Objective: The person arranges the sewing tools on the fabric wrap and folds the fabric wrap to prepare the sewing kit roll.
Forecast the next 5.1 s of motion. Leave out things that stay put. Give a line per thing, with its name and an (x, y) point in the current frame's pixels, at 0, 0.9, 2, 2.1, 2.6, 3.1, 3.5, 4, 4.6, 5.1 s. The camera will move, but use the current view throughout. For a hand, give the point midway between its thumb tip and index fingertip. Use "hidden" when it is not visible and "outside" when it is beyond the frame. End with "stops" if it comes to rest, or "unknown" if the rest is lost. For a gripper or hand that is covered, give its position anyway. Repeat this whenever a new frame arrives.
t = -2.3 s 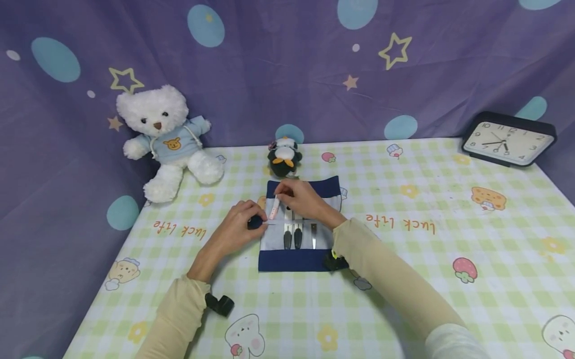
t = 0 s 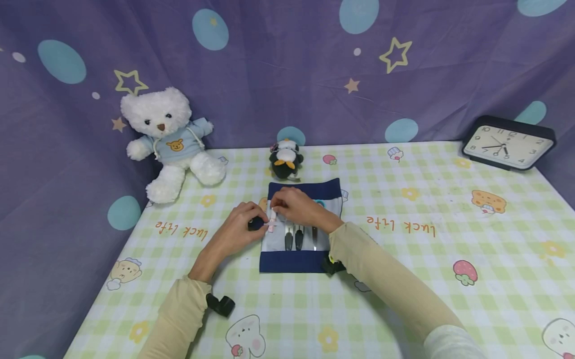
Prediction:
navy fabric tool wrap: (303, 227) (303, 227) (304, 227) (304, 227) (304, 227) (305, 227) (305, 227) (306, 228) (311, 231) (318, 227)
small pink sewing tool: (272, 220) (272, 223) (272, 222) (272, 222) (272, 222) (272, 222) (272, 222) (275, 220) (285, 212) (302, 202)
left hand: (262, 226) (261, 226) (262, 223) (262, 222) (257, 229) (256, 259) (257, 271) (255, 268) (251, 248) (258, 216)
right hand: (265, 209) (265, 211) (290, 190) (296, 187) (326, 179) (333, 179) (329, 179) (336, 185) (359, 206) (371, 225)

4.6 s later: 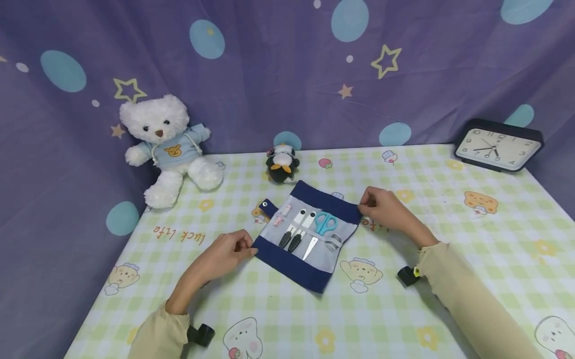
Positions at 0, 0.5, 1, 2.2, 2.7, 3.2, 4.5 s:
navy fabric tool wrap: (307, 233) (314, 229) (321, 225) (320, 224) (320, 225) (320, 225) (320, 219)
small pink sewing tool: (281, 214) (298, 204) (313, 199) (319, 197) stops
left hand: (248, 251) (255, 219) (267, 198) (271, 220) (277, 253) (273, 258) (271, 237)
right hand: (354, 208) (366, 226) (368, 246) (361, 256) (356, 261) (356, 258) (359, 232)

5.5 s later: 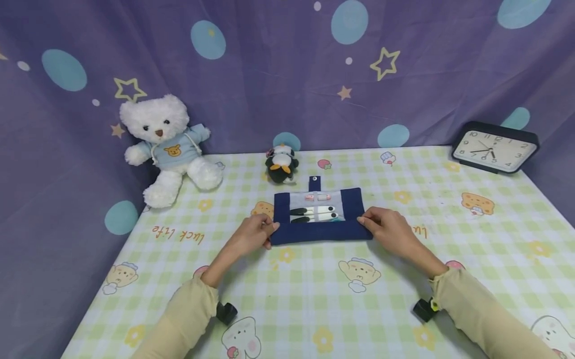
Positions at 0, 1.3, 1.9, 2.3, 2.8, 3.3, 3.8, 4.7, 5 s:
left hand: (270, 229) (285, 238) (283, 234) (281, 230) (278, 220) (275, 211) (275, 204) stops
right hand: (353, 222) (346, 232) (345, 234) (346, 233) (346, 224) (344, 213) (344, 205) stops

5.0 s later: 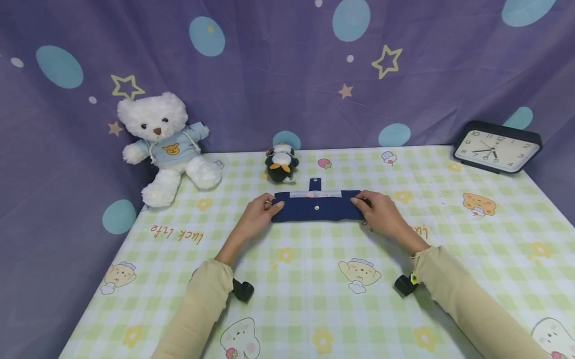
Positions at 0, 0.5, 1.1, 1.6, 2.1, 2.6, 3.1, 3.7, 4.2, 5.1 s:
right hand: (346, 202) (346, 201) (346, 202) (346, 201) (346, 200) (329, 183) (310, 177) (308, 179) (307, 179) (307, 192)

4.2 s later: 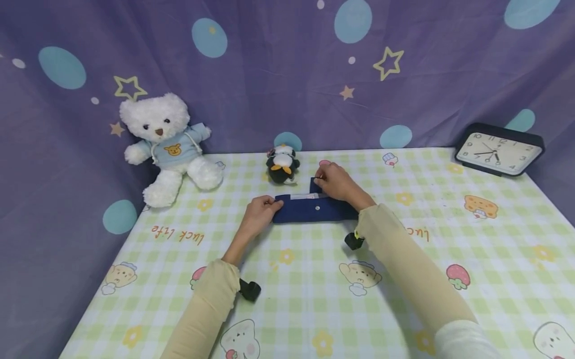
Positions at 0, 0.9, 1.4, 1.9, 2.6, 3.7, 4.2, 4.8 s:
right hand: (308, 180) (308, 193) (309, 208) (309, 214) (312, 220) (363, 207) (358, 206) (361, 211)

